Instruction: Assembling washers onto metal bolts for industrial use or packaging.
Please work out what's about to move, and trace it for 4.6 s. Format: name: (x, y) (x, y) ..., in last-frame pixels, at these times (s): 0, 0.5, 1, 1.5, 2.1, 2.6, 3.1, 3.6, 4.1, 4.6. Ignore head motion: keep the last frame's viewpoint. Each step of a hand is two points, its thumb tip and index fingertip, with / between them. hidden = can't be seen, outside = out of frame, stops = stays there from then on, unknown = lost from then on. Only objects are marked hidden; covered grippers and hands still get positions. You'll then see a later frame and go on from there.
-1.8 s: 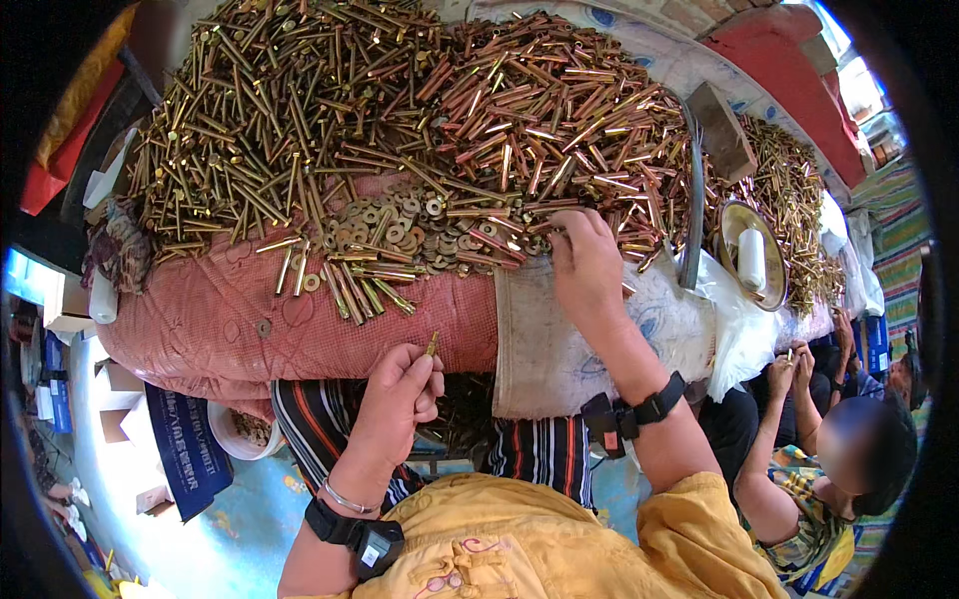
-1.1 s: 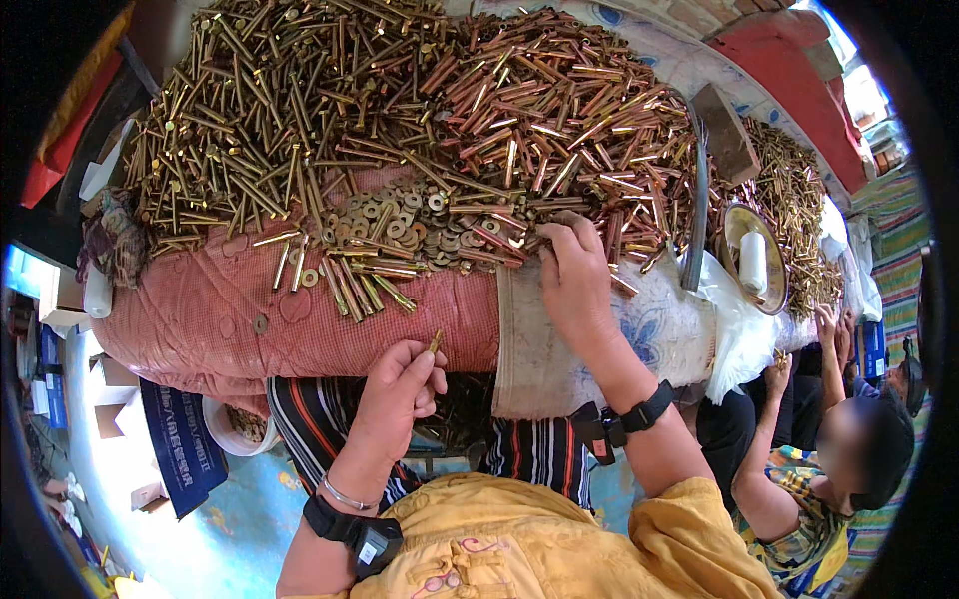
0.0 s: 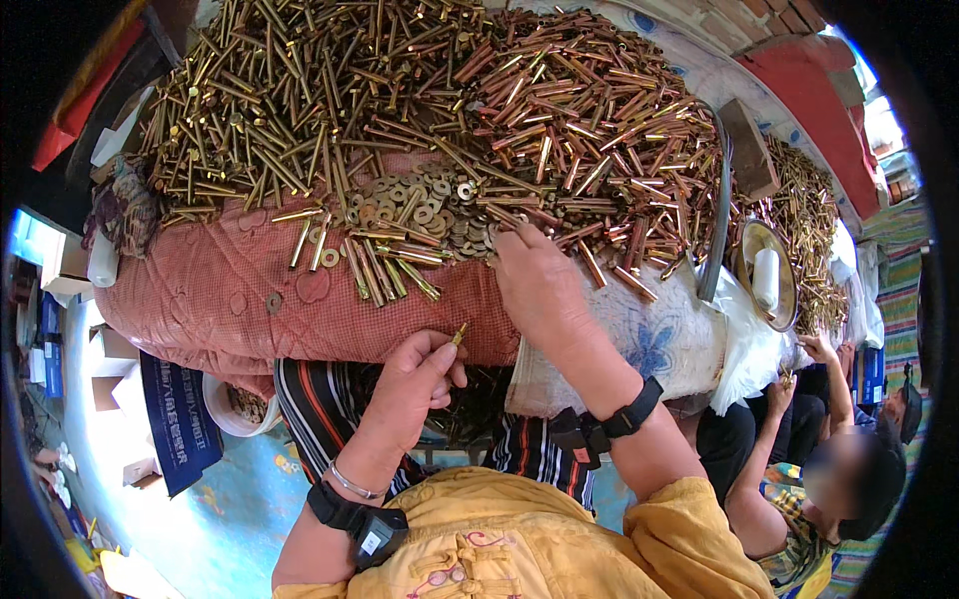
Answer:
brass bolt with sleeve: (458, 334) (456, 337) (459, 358) (462, 375) (466, 393) (464, 390) (464, 394) (463, 394) (471, 389) hidden
small metal nut: hidden hidden (479, 343) (475, 367) hidden hidden hidden hidden hidden hidden
left hand: (450, 343)/(455, 349) (451, 343)/(458, 351) (448, 367)/(456, 374) (452, 385)/(460, 392) (456, 397)/(462, 409) (453, 396)/(448, 400) (455, 398)/(451, 403) (454, 401)/(451, 405) (461, 394)/(457, 396) (448, 398)/(452, 393)
right hand: (514, 256)/(508, 243) (504, 272)/(507, 255) (492, 334)/(477, 324) (485, 364)/(479, 349) (486, 377)/(479, 367) (475, 363)/(477, 369) (476, 372)/(476, 377) (474, 377)/(480, 382) (491, 356)/(500, 363) (589, 259)/(580, 228)

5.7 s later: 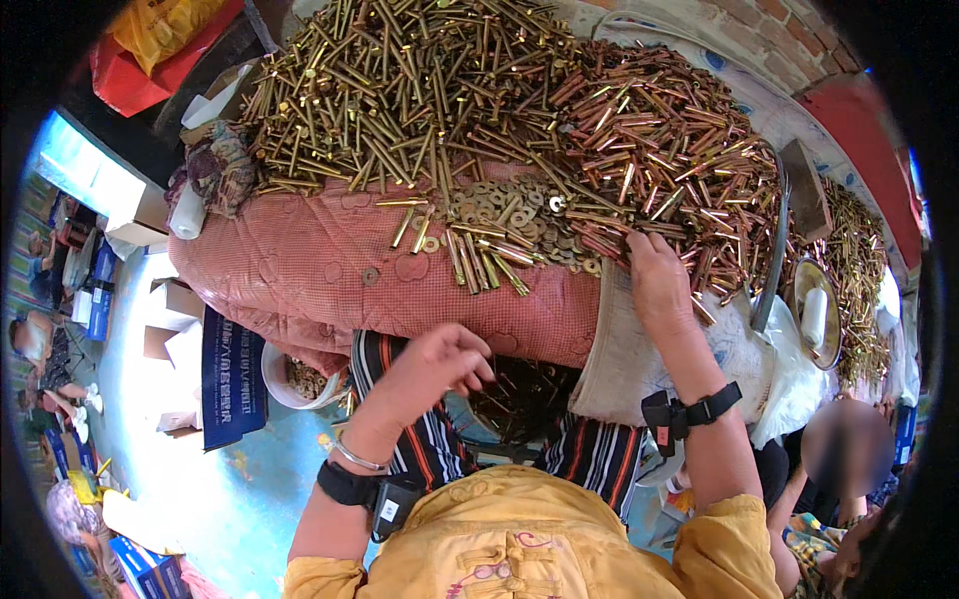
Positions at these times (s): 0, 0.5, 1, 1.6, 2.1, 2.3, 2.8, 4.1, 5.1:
long brass bolt: (400, 202) hidden hidden hidden (408, 195) (401, 194) (473, 282) (523, 298) (526, 320)
copper-colored metal sleeve: hidden hidden hidden hidden hidden hidden hidden (584, 257) (578, 332)
left hand: (474, 351)/(481, 347) (392, 216)/(393, 199) (447, 228)/(452, 207) (407, 209)/(411, 186) (399, 201)/(397, 192) (400, 198)/(396, 186) (474, 288)/(483, 282) (526, 306)/(530, 297) (537, 334)/(540, 305)
right hand: (644, 256)/(634, 233) (638, 262)/(639, 247) (637, 260)/(639, 245) (637, 261)/(637, 246) (644, 264)/(641, 246) (642, 264)/(640, 244) (641, 269)/(642, 249) (621, 244)/(624, 236) (572, 334)/(574, 301)

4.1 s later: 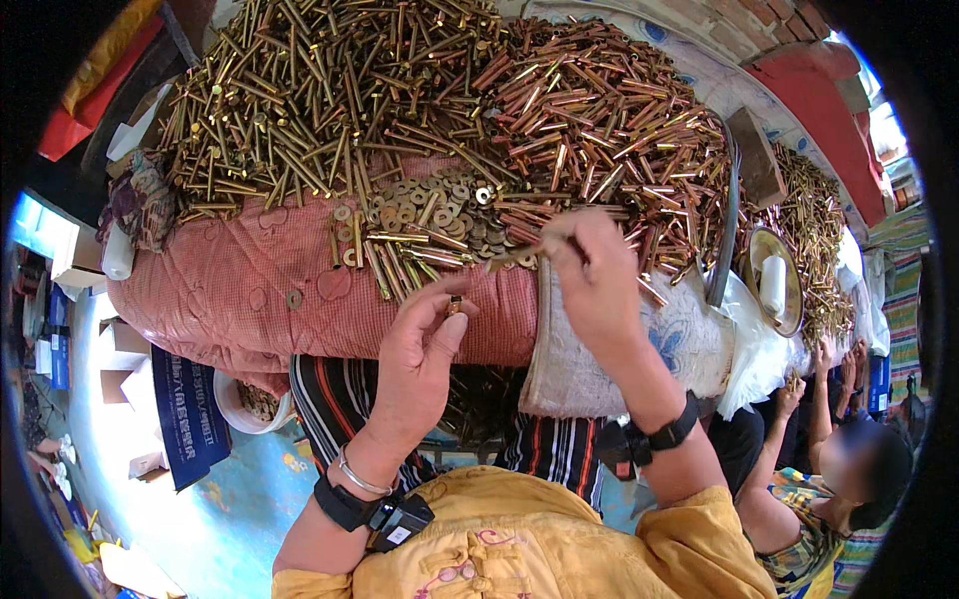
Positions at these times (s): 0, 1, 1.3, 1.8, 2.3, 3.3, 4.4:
long brass bolt: (454, 307) (461, 327) (463, 333) (470, 335) (477, 333) (488, 343) (464, 337)
copper-colored metal sleeve: (517, 255) (519, 333) (551, 257) (536, 280) (520, 303) (512, 309) (468, 327)
left hand: (459, 315)/(463, 303) (474, 343)/(475, 308) (470, 356)/(465, 308) (469, 353)/(475, 342) (472, 349)/(480, 340) (479, 356)/(481, 351) (471, 351)/(479, 349)
right hand: (557, 237)/(560, 228) (513, 336)/(512, 301) (545, 261)/(545, 245) (539, 264)/(537, 255) (503, 311)/(514, 305) (532, 274)/(523, 269) (499, 285)/(489, 279)

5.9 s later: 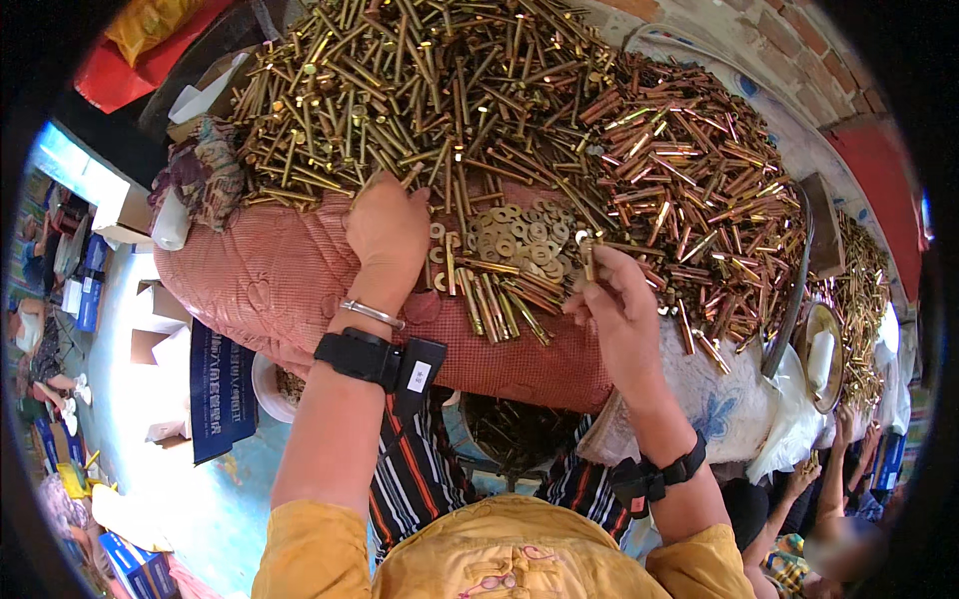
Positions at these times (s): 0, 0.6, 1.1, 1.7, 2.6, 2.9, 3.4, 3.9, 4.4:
small bunch of brass bolts: hidden (379, 205) (456, 295) (500, 317) (508, 333) (517, 347) (519, 358) (523, 359) (527, 354)
copper-colored metal sleeve: (589, 261) hidden hidden hidden hidden (592, 292) (578, 304) (577, 311) (549, 335)
flat metal washer: hidden hidden hidden hidden (534, 320) (536, 341) (538, 350) (543, 354) hidden
left hand: (421, 188)/(394, 194) (391, 223)/(396, 217) (466, 322)/(466, 311) (500, 342)/(499, 332) (512, 351)/(509, 344) (515, 369)/(512, 359) (519, 377)/(516, 368) (523, 378)/(521, 366) (535, 367)/(535, 358)
right hand: (588, 284)/(589, 253) (560, 251)/(559, 235) (556, 256)/(559, 236) (557, 268)/(576, 264) (545, 320)/(557, 309) (597, 275)/(588, 267) (599, 280)/(589, 272) (603, 282)/(595, 278) (548, 335)/(543, 330)

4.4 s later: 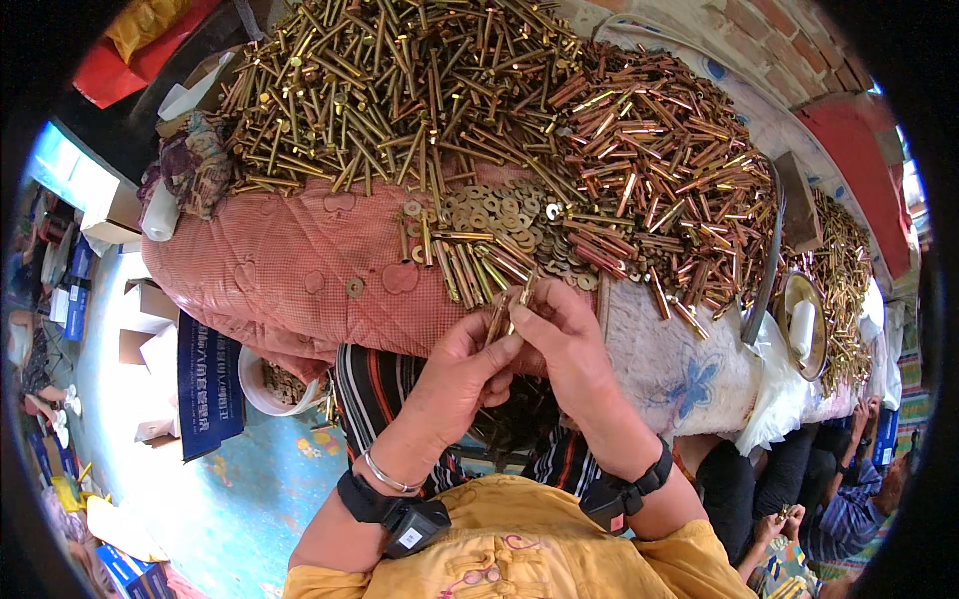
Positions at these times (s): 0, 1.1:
left hand: (510, 330)/(511, 324) (451, 179)/(421, 172)
right hand: (521, 299)/(517, 296) (547, 285)/(546, 272)

